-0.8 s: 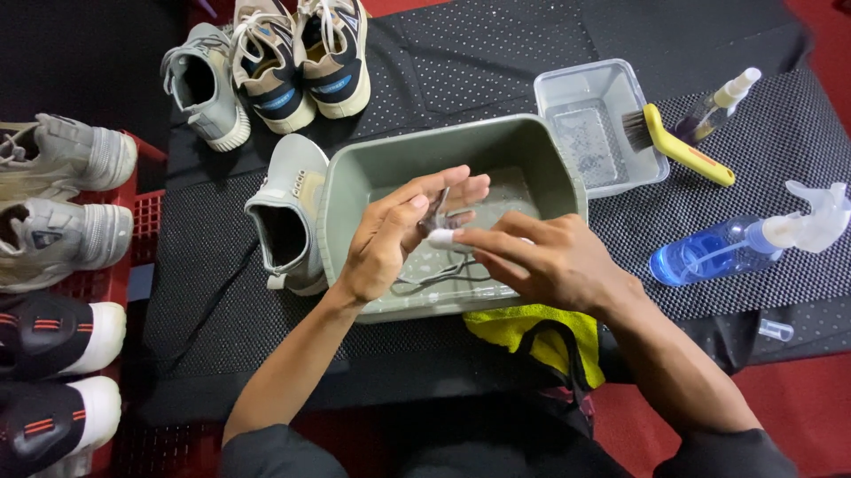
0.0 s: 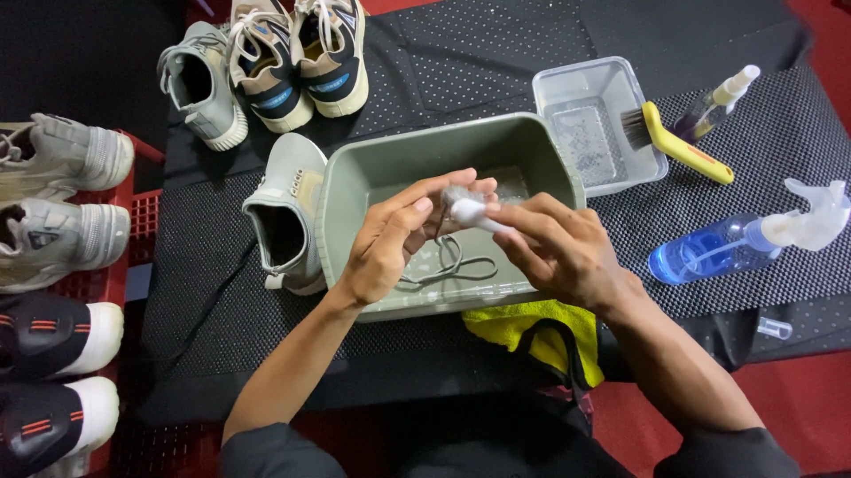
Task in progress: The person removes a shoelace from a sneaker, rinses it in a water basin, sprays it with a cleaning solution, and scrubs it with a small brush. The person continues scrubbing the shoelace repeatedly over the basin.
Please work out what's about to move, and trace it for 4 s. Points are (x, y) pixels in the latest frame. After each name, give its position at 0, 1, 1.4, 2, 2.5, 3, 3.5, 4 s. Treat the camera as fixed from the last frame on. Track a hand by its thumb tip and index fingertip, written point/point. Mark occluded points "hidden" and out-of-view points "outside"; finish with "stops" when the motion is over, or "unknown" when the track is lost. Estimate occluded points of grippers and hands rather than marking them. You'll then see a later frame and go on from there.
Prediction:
small white brush: (484, 219) (476, 220) (462, 235) (465, 232) (497, 220) (573, 156) (599, 163) (475, 199)
left hand: (424, 201)/(470, 169) (428, 200)/(474, 170) (425, 199)/(472, 170) (427, 201)/(472, 171) (412, 187)/(454, 153) (443, 200)/(447, 175) (430, 187)/(451, 173) (413, 180)/(453, 167)
right hand: (497, 235)/(481, 214) (497, 239)/(478, 218) (486, 244)/(462, 228) (489, 245)/(467, 226) (509, 239)/(494, 210) (576, 181)/(580, 137) (598, 171)/(606, 162) (497, 218)/(474, 200)

